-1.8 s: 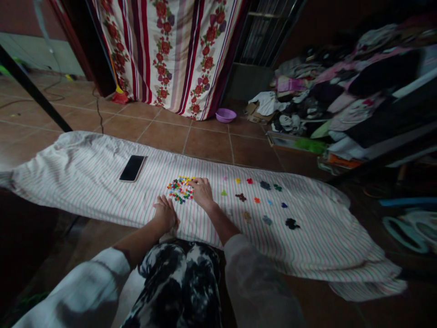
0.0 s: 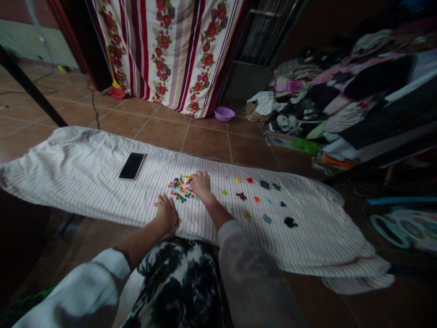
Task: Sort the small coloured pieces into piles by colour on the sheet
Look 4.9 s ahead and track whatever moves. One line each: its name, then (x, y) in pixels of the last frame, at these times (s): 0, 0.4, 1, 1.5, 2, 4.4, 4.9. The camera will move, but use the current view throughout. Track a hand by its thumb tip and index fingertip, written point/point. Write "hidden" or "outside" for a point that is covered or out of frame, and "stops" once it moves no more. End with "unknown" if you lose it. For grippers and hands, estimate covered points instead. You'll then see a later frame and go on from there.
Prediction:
small dark green piece: hidden hidden hidden (195, 180) (200, 183) (266, 190) (273, 186)
right hand: (192, 181)/(189, 180) (193, 181)/(190, 181) (192, 181)/(190, 181) (194, 182)/(195, 179) (201, 182)/(202, 183) (265, 192)/(265, 187) (270, 194)/(267, 185)

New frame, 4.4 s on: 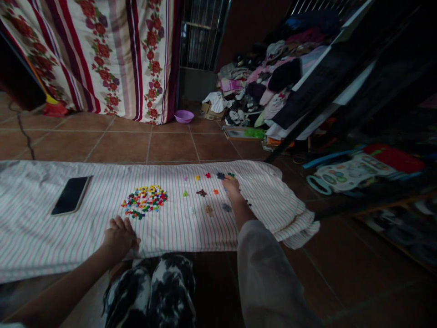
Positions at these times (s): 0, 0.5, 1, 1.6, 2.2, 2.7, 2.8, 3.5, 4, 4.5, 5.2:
right hand: (223, 182)/(222, 177) (227, 182)/(224, 175) (227, 182)/(223, 176) (226, 180)/(224, 172) (226, 180)/(223, 171) (226, 179)/(222, 171) (227, 179)/(224, 171) (158, 197)/(149, 197) (131, 208)/(122, 205) (139, 205)/(130, 200) (141, 201)/(134, 198)

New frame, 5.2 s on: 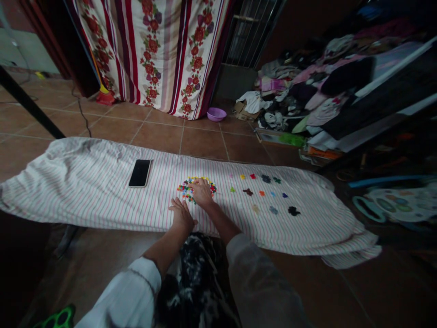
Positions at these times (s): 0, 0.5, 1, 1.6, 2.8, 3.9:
left hand: (196, 220)/(185, 202) (197, 220)/(184, 201) (198, 221)/(183, 202) (197, 223)/(183, 202) (190, 208)/(182, 201) (181, 200)/(172, 192)
right hand: (195, 190)/(188, 186) (202, 190)/(195, 188) (211, 201)/(201, 195) (212, 200)/(203, 193) (215, 206)/(206, 195) (202, 193)/(194, 185)

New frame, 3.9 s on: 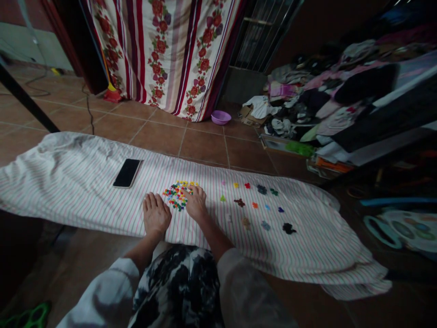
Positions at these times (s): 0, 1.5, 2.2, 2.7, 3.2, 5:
small dark green piece: hidden (187, 186) (192, 188) (204, 192) (245, 193) (266, 195)
right hand: (188, 199)/(181, 190) (187, 187)/(185, 186) (193, 191)/(196, 190) (205, 193)/(208, 193) (246, 196)/(244, 192) (268, 199)/(265, 196)

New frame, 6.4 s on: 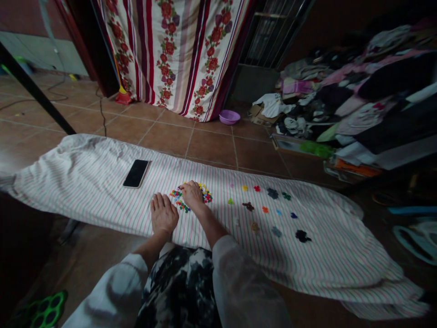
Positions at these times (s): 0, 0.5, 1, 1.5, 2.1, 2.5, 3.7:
right hand: (184, 189)/(180, 190) (194, 187)/(189, 185) stops

